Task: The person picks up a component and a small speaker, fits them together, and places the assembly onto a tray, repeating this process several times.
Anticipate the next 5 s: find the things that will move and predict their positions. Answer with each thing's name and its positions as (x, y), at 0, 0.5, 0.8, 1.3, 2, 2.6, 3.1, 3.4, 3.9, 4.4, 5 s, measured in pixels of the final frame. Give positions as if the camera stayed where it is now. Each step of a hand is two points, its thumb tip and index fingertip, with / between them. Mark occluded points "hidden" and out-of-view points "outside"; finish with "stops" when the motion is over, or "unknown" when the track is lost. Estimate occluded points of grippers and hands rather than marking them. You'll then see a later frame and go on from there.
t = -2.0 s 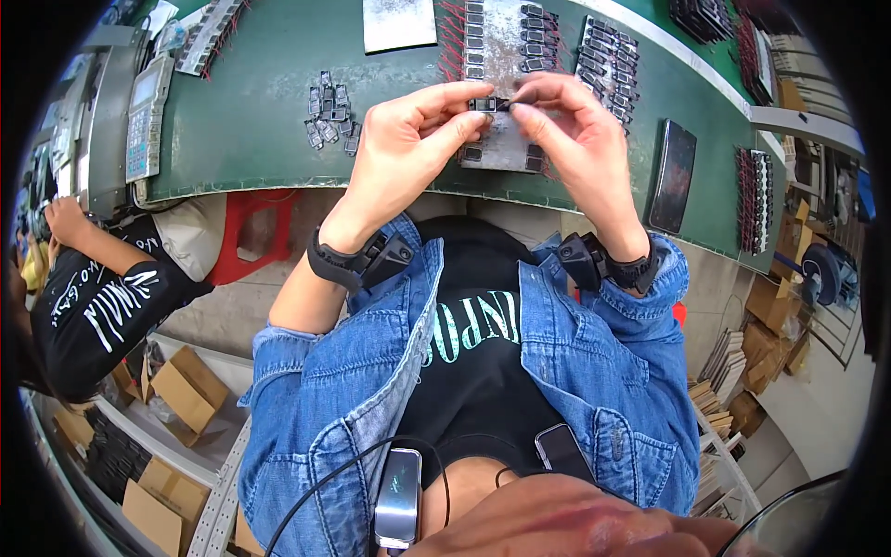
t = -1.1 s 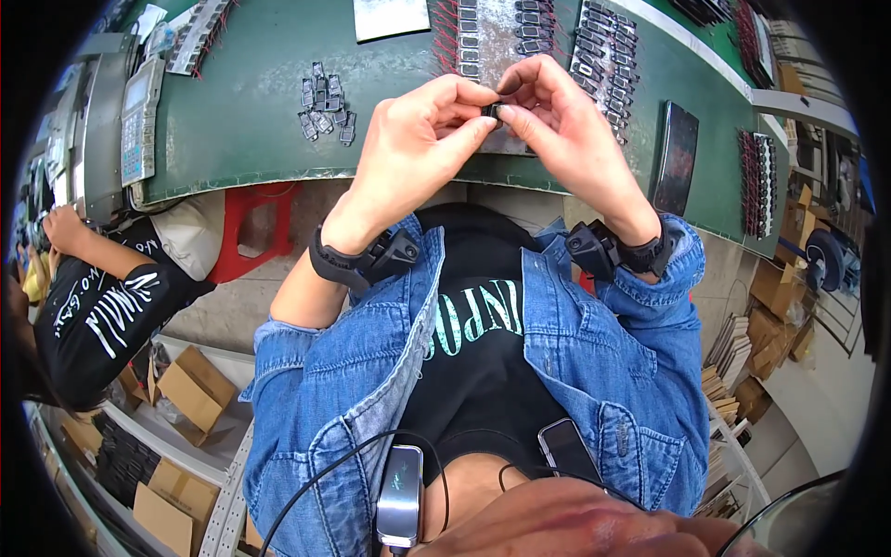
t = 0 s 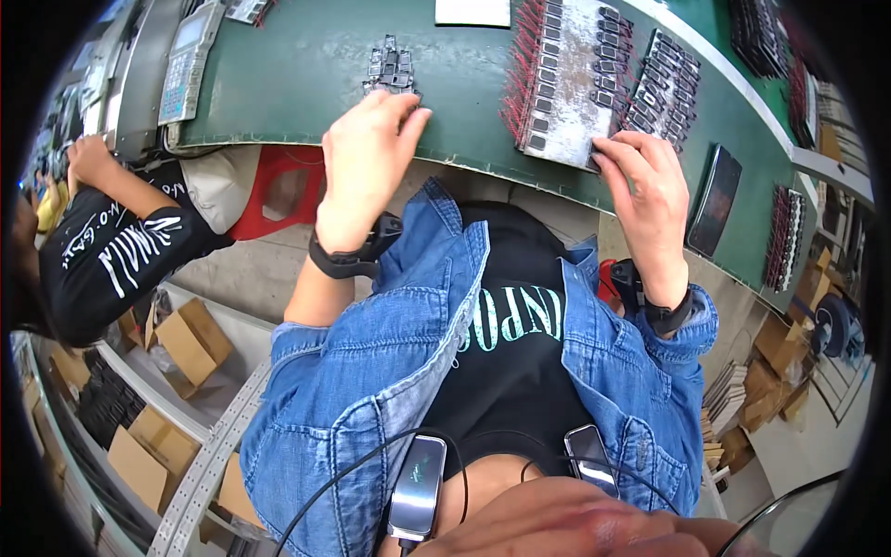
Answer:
black plastic speaker housing: hidden (422, 106) (454, 77) (561, 107) (560, 100) (582, 153) (605, 119) (599, 113) stops
small wired speaker: (597, 148) (608, 151) (597, 144) (594, 119) (563, 105) (582, 155) (599, 118) (595, 112) stops
black plastic speaker housing: hidden hidden hidden hidden hidden hidden hidden hidden hidden (413, 73) (567, 121)
small wired speaker: (593, 164) (593, 164) (593, 164) (593, 164) (593, 164) (593, 164) (593, 164) (593, 164) (589, 164) (610, 162) (576, 125)
left hand: (419, 113)/(408, 103) (427, 114)/(410, 103) (448, 95)/(439, 76) (534, 120)/(541, 90) (546, 117)/(554, 92) (562, 161)/(561, 146) (548, 127)/(546, 100) (504, 125)/(510, 110) (403, 94)/(397, 75) (426, 78)/(422, 57) (555, 123)/(575, 103)
right hand: (608, 160)/(606, 141) (607, 163)/(613, 147) (603, 152)/(604, 135) (600, 130)/(598, 114) (573, 113)/(567, 92) (579, 163)/(580, 134) (611, 128)/(612, 116) (613, 123)/(612, 105) (602, 179)/(604, 157) (608, 180)/(613, 160) (585, 137)/(584, 120)

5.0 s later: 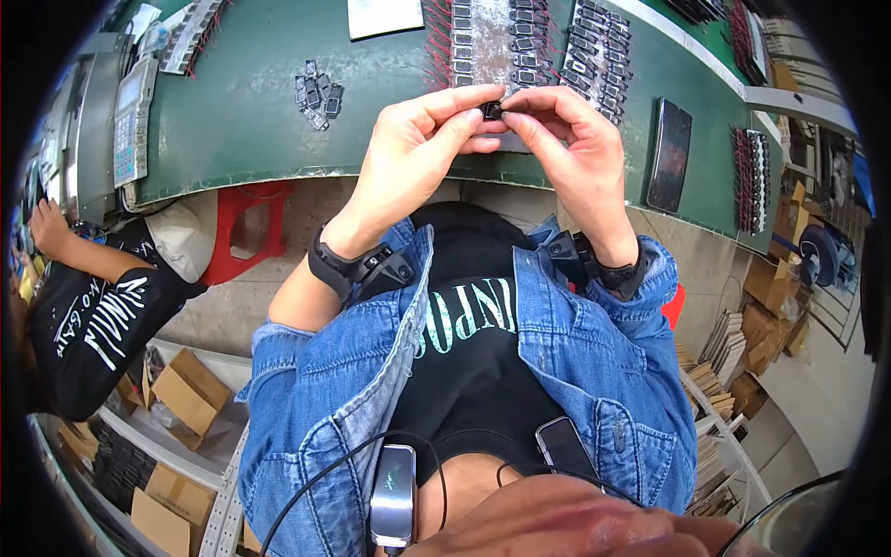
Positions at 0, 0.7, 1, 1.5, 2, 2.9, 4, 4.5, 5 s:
black plastic speaker housing: (526, 77) (526, 77) (526, 77) (526, 77) (526, 77) (521, 110) (515, 71) stops
small wired speaker: (525, 77) (525, 77) (525, 77) (525, 77) (525, 77) (518, 110) (514, 71) stops
black plastic speaker housing: (490, 109) (493, 120) (498, 122) (551, 76) outside hidden hidden hidden hidden
small wired speaker: (498, 110) (496, 120) (501, 123) (547, 77) outside hidden hidden hidden hidden
black plastic speaker housing: hidden hidden hidden hidden hidden hidden (345, 100) (467, 90) (469, 66)
small wired speaker: (456, 137) (456, 137) (456, 137) (456, 137) (456, 137) (456, 137) (448, 145) (534, 107) (506, 78)
left hand: (477, 113)/(497, 88) (486, 125)/(500, 78) (490, 131)/(504, 83) (471, 131)/(486, 113) (503, 154)/(521, 139) (420, 117)/(435, 102) (338, 108)/(327, 103) (443, 103)/(454, 78) (463, 94)/(467, 55)
right hand: (513, 120)/(509, 104) (504, 127)/(502, 116) (520, 127)/(517, 110) (564, 83)/(558, 68) outside (536, 124)/(534, 106) (474, 150)/(458, 128) (536, 105)/(509, 95) (526, 75)/(506, 63)

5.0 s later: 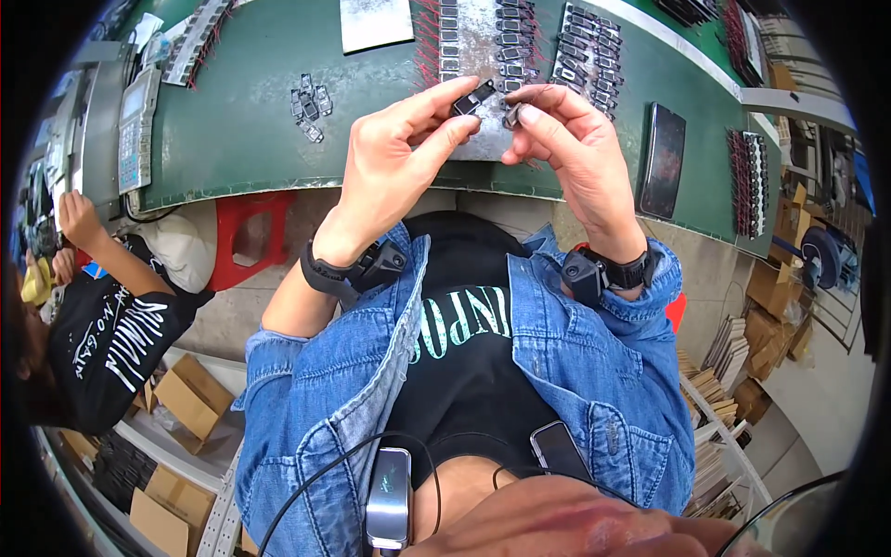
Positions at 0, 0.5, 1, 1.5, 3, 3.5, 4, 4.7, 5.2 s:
black plastic speaker housing: (473, 97) (480, 138) (479, 143) (486, 152) hidden hidden (504, 150) stops
small wired speaker: (511, 116) (500, 141) (484, 144) (488, 153) hidden hidden (503, 150) stops
black plastic speaker housing: (313, 134) (313, 134) (313, 134) (313, 134) (313, 134) (318, 150) (462, 183) (482, 184) (483, 190)
small wired speaker: hidden hidden hidden hidden (475, 140) (494, 157) (480, 190) (495, 190) (488, 188)
left hand: (468, 127)/(472, 85) (476, 155)/(486, 114) (476, 155)/(487, 126) (476, 160)/(480, 142) (300, 141)/(298, 133) (333, 141)/(317, 144) (444, 184)/(450, 161) (480, 194)/(488, 161) (482, 198)/(488, 171)
right hand: (530, 109)/(510, 95) (520, 140)/(513, 113) (501, 148)/(497, 131) (494, 154)/(491, 135) (487, 149)/(478, 136) (497, 165)/(494, 148) (492, 201)/(482, 182) (504, 182)/(501, 166) (501, 191)/(499, 174)

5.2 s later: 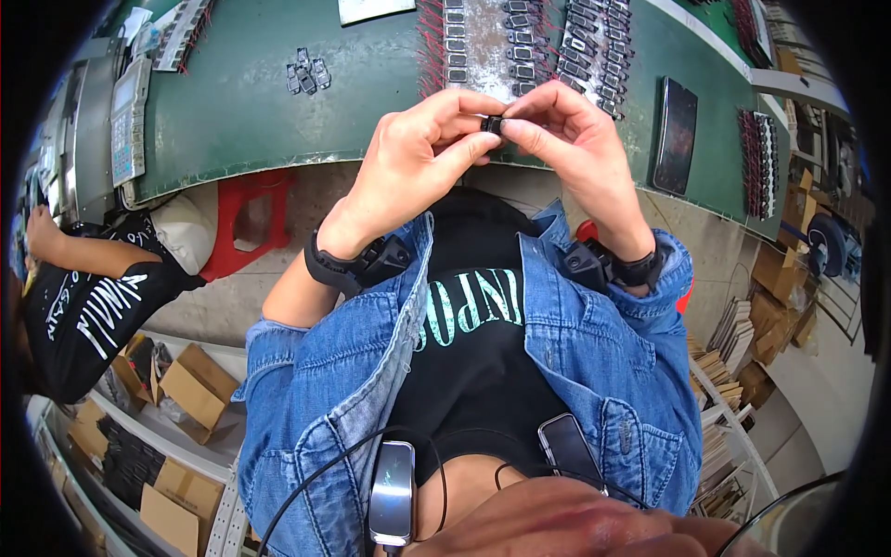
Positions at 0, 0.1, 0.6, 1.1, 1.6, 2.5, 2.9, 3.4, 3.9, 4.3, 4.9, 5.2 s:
black plastic speaker housing: (490, 124) (491, 129) (502, 157) (536, 126) (528, 137) (516, 117) stops
small wired speaker: (496, 125) (496, 129) (504, 157) (535, 125) (526, 136) (513, 117) stops
black plastic speaker housing: hidden hidden hidden hidden hidden hidden hidden (326, 71) (353, 82) (360, 86) (375, 72) (455, 66)
small wired speaker: (455, 69) (455, 69) (455, 69) (455, 69) (455, 69) (455, 69) (455, 69) (455, 95) (454, 120) (459, 116) (456, 117) (471, 60)
left hand: (489, 138)/(495, 110) (490, 141)/(494, 116) (496, 160)/(499, 148) (506, 117)/(514, 103) (500, 116)/(505, 102) (492, 132)/(495, 117) (444, 105)/(445, 92) (296, 84)/(292, 79) (358, 108)/(351, 92) (358, 107)/(343, 90) (374, 94)/(363, 73) (442, 86)/(440, 55)
right hand: (511, 128)/(508, 112) (510, 132)/(506, 111) (508, 173)/(508, 149) (544, 139)/(545, 119) (532, 144)/(535, 131) (539, 128)/(539, 107) (517, 91)/(512, 74) (473, 99)/(475, 78) (482, 139)/(470, 111) (490, 142)/(473, 107) (481, 126)/(473, 99) (494, 73)/(485, 57)

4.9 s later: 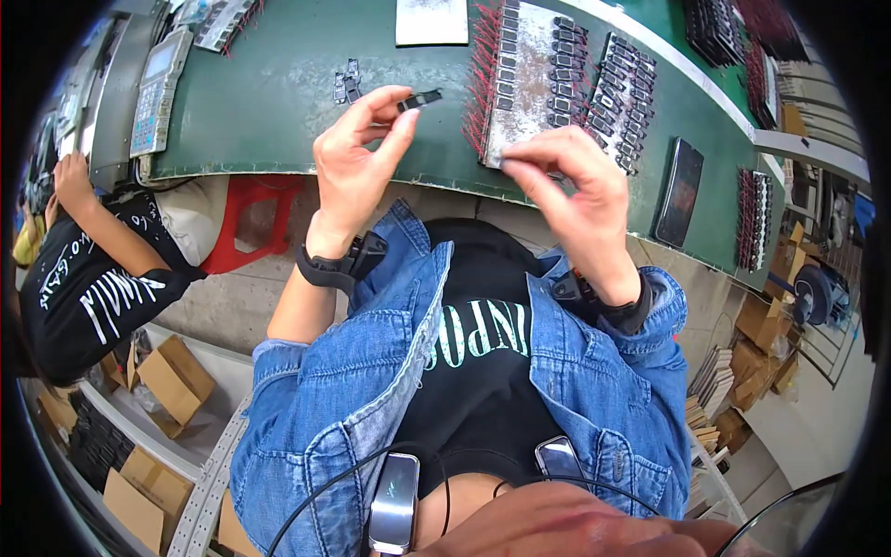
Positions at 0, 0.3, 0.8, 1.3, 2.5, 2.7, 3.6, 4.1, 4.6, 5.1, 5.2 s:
black plastic speaker housing: (420, 99) (498, 108) (503, 125) (510, 133) (512, 146) (517, 152) (500, 150) (507, 155) stops
small wired speaker: (503, 163) (521, 113) (513, 122) (514, 133) (514, 146) (518, 152) (495, 148) (503, 154) stops
left hand: (414, 119)/(407, 96) (482, 124)/(484, 94) (490, 134)/(497, 108) (494, 141)/(502, 119) (500, 153)/(510, 134) (501, 153)/(508, 138) (485, 146)/(484, 141) (488, 151)/(482, 141) (355, 108)/(341, 113) (373, 100)/(355, 104) (381, 100)/(368, 105)
right hand: (514, 169)/(512, 143) (534, 122)/(528, 105) (529, 130)/(524, 110) (531, 153)/(520, 136) (530, 167)/(521, 150) (526, 166)/(524, 143) (561, 156)/(555, 136) (522, 104)/(520, 85) (521, 114)/(520, 98) (515, 111)/(514, 90) (514, 114)/(512, 91)

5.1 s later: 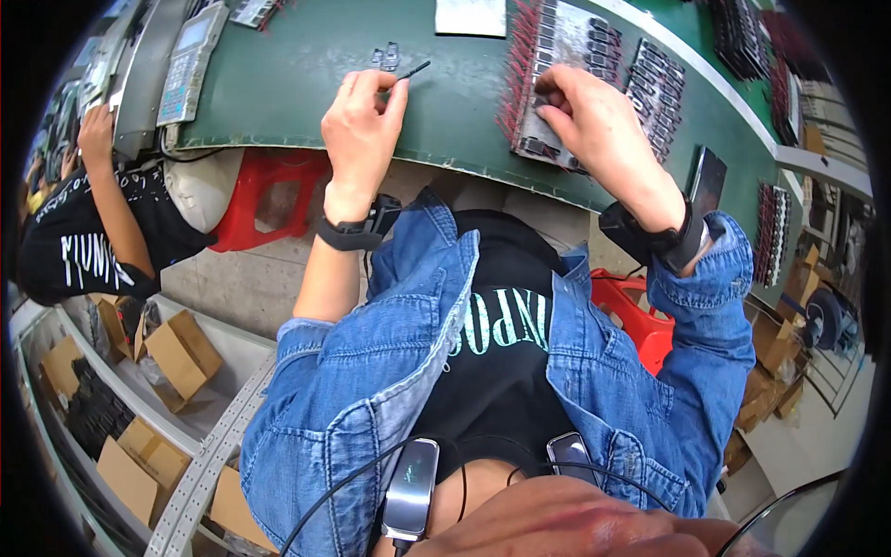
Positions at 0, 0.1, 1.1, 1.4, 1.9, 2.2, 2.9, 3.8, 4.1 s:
black plastic speaker housing: (415, 71) (422, 68) (548, 119) (552, 134) (557, 152) (557, 156) (550, 143) stops
small wired speaker: (540, 102) (542, 101) (566, 122) (556, 136) (559, 152) (559, 156) (545, 141) (538, 136) (538, 136)
black plastic speaker housing: hidden hidden (405, 61) (405, 61) (405, 61) (405, 61) (405, 61) (414, 65) (419, 77)
small wired speaker: (536, 82) (536, 82) (536, 82) (536, 82) (536, 82) (536, 82) (539, 87) (568, 97) (597, 131)
left hand: (409, 85)/(390, 87) (417, 85)/(403, 89) (529, 133)/(544, 104) (535, 142)/(553, 116) (540, 154)/(553, 132) (543, 157)/(549, 139) (529, 134)/(525, 126) (416, 86)/(408, 76) (421, 91)/(410, 77)
right hand: (549, 106)/(550, 86) (548, 109)/(548, 86) (577, 131)/(570, 111) (566, 139)/(563, 124) (565, 151)/(562, 136) (557, 156)/(556, 137) (568, 95)/(565, 76) (579, 114)/(572, 90) (600, 145)/(598, 125)

